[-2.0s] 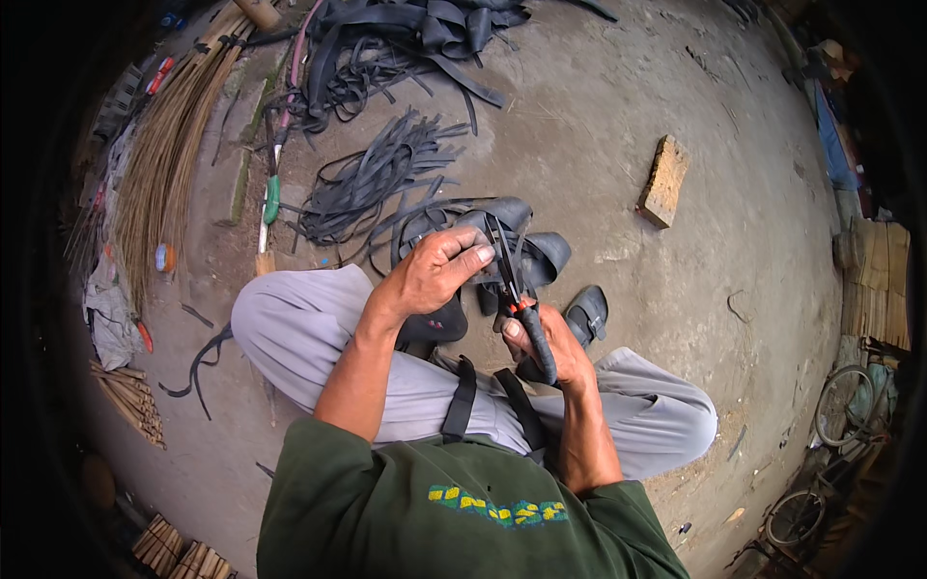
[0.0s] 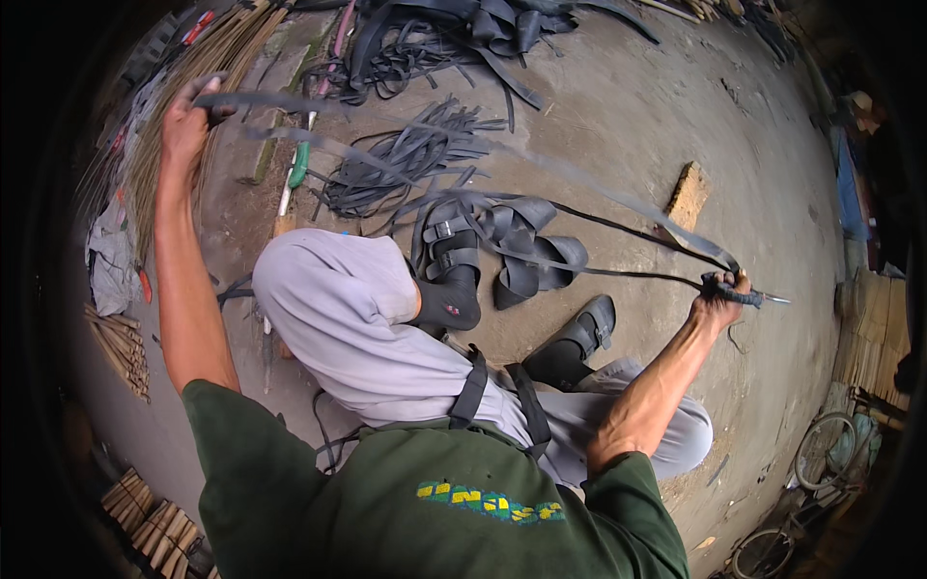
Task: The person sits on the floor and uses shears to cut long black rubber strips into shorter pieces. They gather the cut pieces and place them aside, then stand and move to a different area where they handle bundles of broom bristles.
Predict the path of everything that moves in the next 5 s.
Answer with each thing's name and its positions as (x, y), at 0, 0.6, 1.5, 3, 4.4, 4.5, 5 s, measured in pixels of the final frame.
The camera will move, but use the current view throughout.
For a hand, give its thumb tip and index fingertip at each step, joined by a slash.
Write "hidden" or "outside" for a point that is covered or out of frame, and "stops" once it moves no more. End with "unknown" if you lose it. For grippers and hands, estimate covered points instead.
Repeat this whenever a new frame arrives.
black shears with red trim: (743, 295) (614, 184) (568, 133) (608, 260) (585, 289) (588, 271) (561, 236)
long narrow black rubber strip: (485, 142) (270, 226) hidden hidden hidden hidden hidden
long narrow black rubber strip: (616, 272) (529, 227) (547, 228) (525, 192) (481, 173) (482, 196) (528, 224)
left hand: (221, 75)/(228, 72) (107, 240)/(113, 237) (476, 128)/(501, 101) (448, 80)/(461, 79) (411, 34)/(429, 35) (453, 67)/(469, 68) (521, 184)/(534, 193)
right hand: (746, 269)/(742, 276) (590, 188)/(594, 202) (542, 170)/(546, 160) (576, 273)/(580, 271) (572, 297)/(578, 300) (573, 287)/(582, 288) (534, 250)/(542, 254)

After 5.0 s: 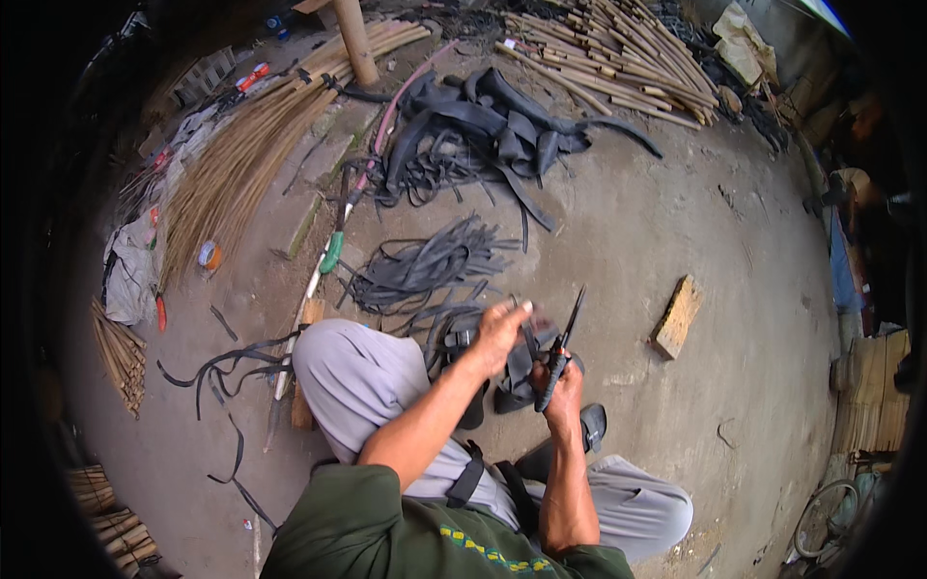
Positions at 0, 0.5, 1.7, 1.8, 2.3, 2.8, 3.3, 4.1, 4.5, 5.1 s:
black shears with red trim: (561, 352) (567, 368) (549, 385) (548, 385) (589, 345) (585, 378) (581, 380) (579, 357) (571, 362) (558, 386)
long narrow black rubber strip: (533, 340) (510, 302) (503, 289) (503, 290) (559, 326) (532, 321) (527, 322) (545, 346) (544, 354) (530, 342)
left hand: (530, 306)/(540, 313) (491, 232)/(507, 237) (478, 205)/(498, 205) (481, 206)/(500, 207) (555, 329)/(566, 319) (519, 262)/(526, 265) (508, 251)/(513, 253) (548, 312)/(548, 317) (552, 329)/(550, 338) (529, 277)/(537, 282)
right hand: (537, 363)/(543, 367) (541, 382)/(542, 387) (530, 404)/(533, 405) (530, 405)/(531, 405) (558, 348)/(556, 346) (556, 384)/(553, 384) (555, 390)/(553, 388) (550, 362)/(548, 370) (541, 370)/(543, 374) (531, 397)/(532, 410)

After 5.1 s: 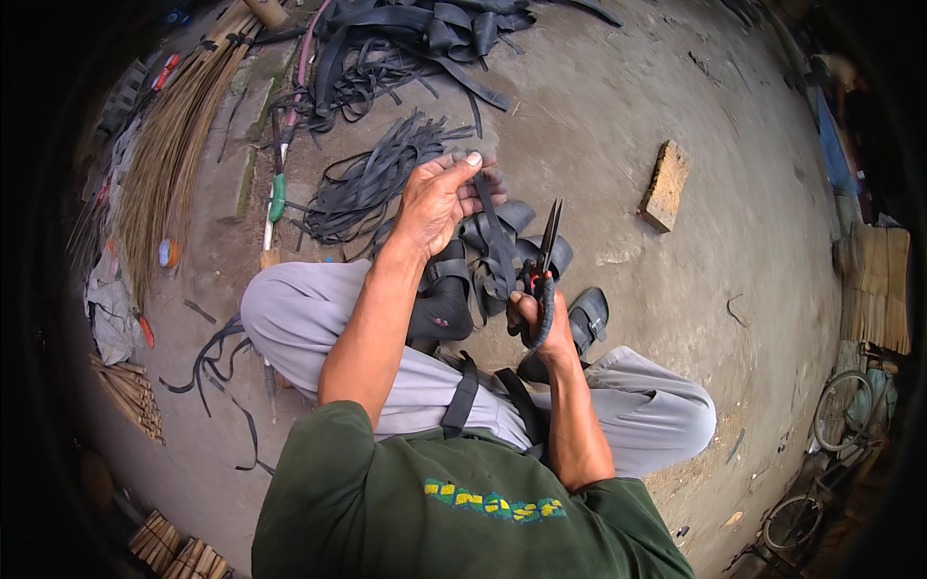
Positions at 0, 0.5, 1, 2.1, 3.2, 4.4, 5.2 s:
black shears with red trim: (540, 276) (527, 287) (537, 280) (536, 280) (567, 260) (522, 287) (536, 278)
long narrow black rubber strip: (495, 232) (467, 218) (469, 203) (475, 221) (525, 266) (487, 248) (501, 280)
left hand: (474, 157)/(487, 161) (426, 116)/(438, 118) (443, 136)/(461, 136) (441, 143)/(446, 125) (514, 264)/(523, 255) (455, 248)/(460, 255) (478, 260)/(492, 285)
right hand: (512, 294)/(517, 309) (507, 312)/(512, 318) (517, 291)/(521, 299) (510, 301)/(512, 302) (536, 272)/(528, 272) (527, 300)/(491, 314) (530, 290)/(508, 303)

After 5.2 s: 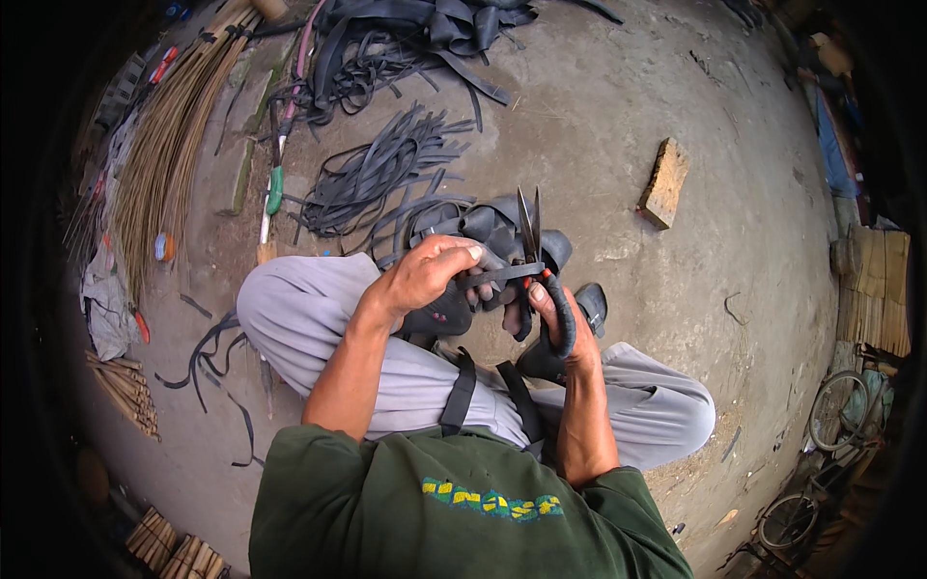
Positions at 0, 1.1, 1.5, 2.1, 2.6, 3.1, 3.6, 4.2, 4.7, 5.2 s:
black shears with red trim: (537, 272) (545, 266) (547, 267) (558, 268) (551, 272) (517, 278) (541, 269) (549, 269) (531, 273) (536, 270)
long narrow black rubber strip: (503, 274) (527, 264) (468, 204) (478, 205) (512, 198) (491, 237) (480, 231) (478, 235) (508, 258) (507, 270)
left hand: (479, 254)/(493, 278) (506, 260)/(506, 276) (387, 214)/(395, 221) (390, 225)/(395, 232) (400, 227)/(410, 213) (471, 238)/(463, 253) (421, 224)/(412, 237) (396, 225)/(385, 233) (496, 264)/(511, 249) (488, 274)/(484, 282)
right hand: (532, 284)/(509, 297) (528, 280)/(519, 295) (529, 277)/(522, 295) (542, 277)/(533, 295) (531, 285)/(530, 299) (500, 299)/(524, 296) (522, 289)/(544, 296) (532, 288)/(549, 298) (515, 299)/(536, 300) (519, 289)/(530, 297)

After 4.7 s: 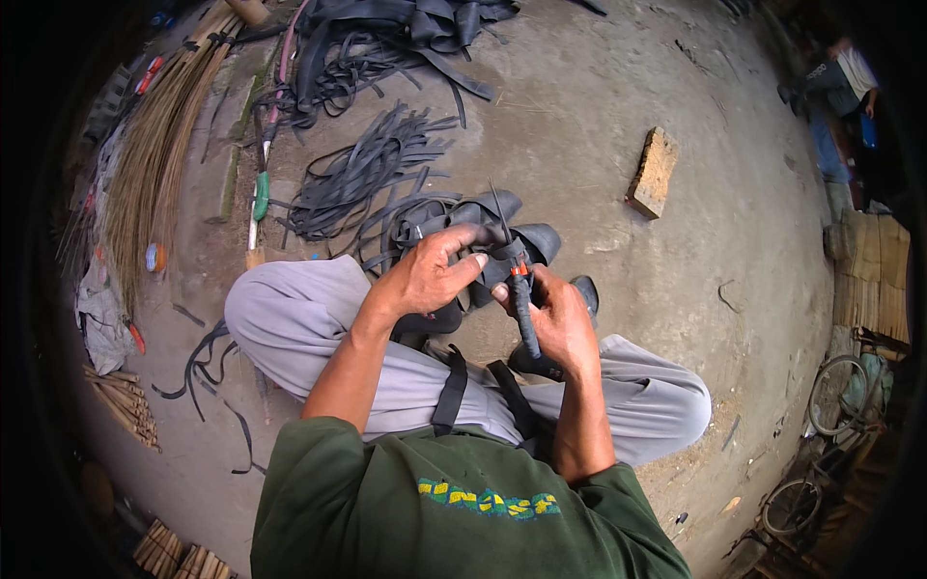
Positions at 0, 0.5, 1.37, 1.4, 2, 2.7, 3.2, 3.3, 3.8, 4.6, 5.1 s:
black shears with red trim: (517, 268) (523, 264) (484, 303) (484, 304) (487, 296) (547, 240) (571, 194) (569, 192) (716, 254) (468, 191) (623, 218)
long narrow black rubber strip: (492, 253) (492, 266) (452, 234) (451, 234) (461, 259) (507, 242) (528, 211) (527, 208) (445, 148) (270, 295) hidden
left hand: (480, 260)/(495, 244) (473, 270)/(469, 279) (449, 237)/(449, 243) (447, 236)/(447, 243) (456, 266)/(442, 277) (460, 223)/(473, 210) (509, 213)/(531, 158) (510, 214)/(533, 163) (210, 131)/(226, 115) (196, 353)/(182, 358) (320, 289)/(313, 259)
right hand: (501, 294)/(524, 295) (505, 284)/(517, 293) (481, 316)/(483, 339) (477, 320)/(481, 342) (474, 318)/(492, 334) (506, 255)/(522, 269) (523, 213)/(523, 220) (526, 210)/(526, 219) (727, 243)/(726, 243) (451, 205)/(449, 209) (598, 218)/(590, 219)

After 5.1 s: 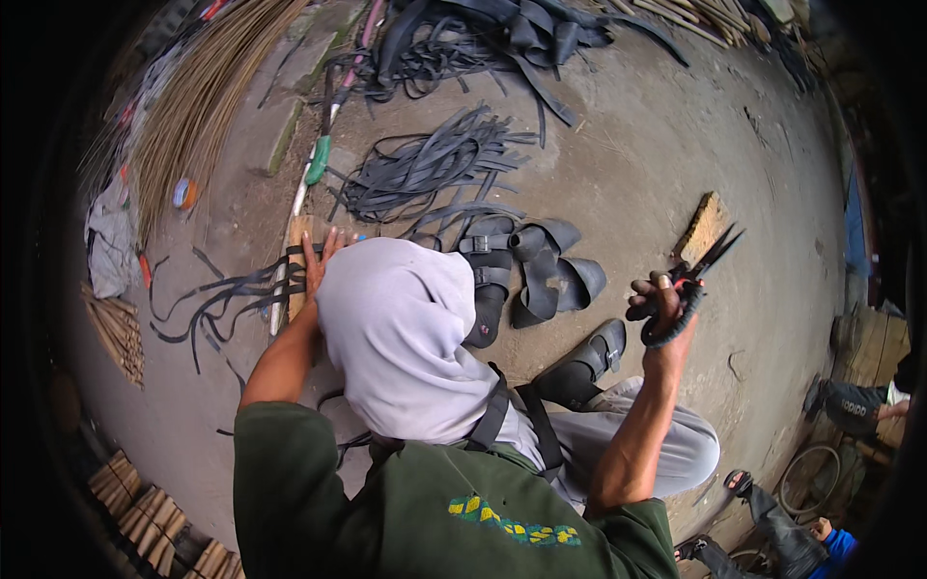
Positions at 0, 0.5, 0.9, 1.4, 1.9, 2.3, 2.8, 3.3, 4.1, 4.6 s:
black shears with red trim: (685, 285) (670, 302) (679, 309) (703, 354) (685, 333) (671, 328) (575, 292) (657, 315) (616, 290) (670, 294)
wide curled black rubber piece: (550, 271) (550, 271) (550, 271) (552, 272) (532, 188) (516, 219) (535, 234) (589, 267) (563, 263) (578, 249)
loose bunch of thin black rubber strips: (282, 275) (319, 216) (330, 247) stops
left hand: (358, 272)/(358, 238) (301, 218)/(293, 217) (427, 248)/(420, 229) (546, 234)/(537, 226) (515, 160)/(518, 135) (483, 263)/(472, 258) (536, 307)/(540, 294) (546, 284)/(531, 266) (575, 259)/(565, 259) (352, 253)/(340, 201)
right hand: (665, 280)/(655, 277) (655, 295)/(645, 295) (660, 306)/(651, 306) (686, 347)/(678, 344) (664, 330)/(656, 329) (647, 327)/(640, 329) (550, 291)/(549, 295) (638, 301)/(637, 301) (611, 277)/(593, 276) (655, 282)/(650, 277)

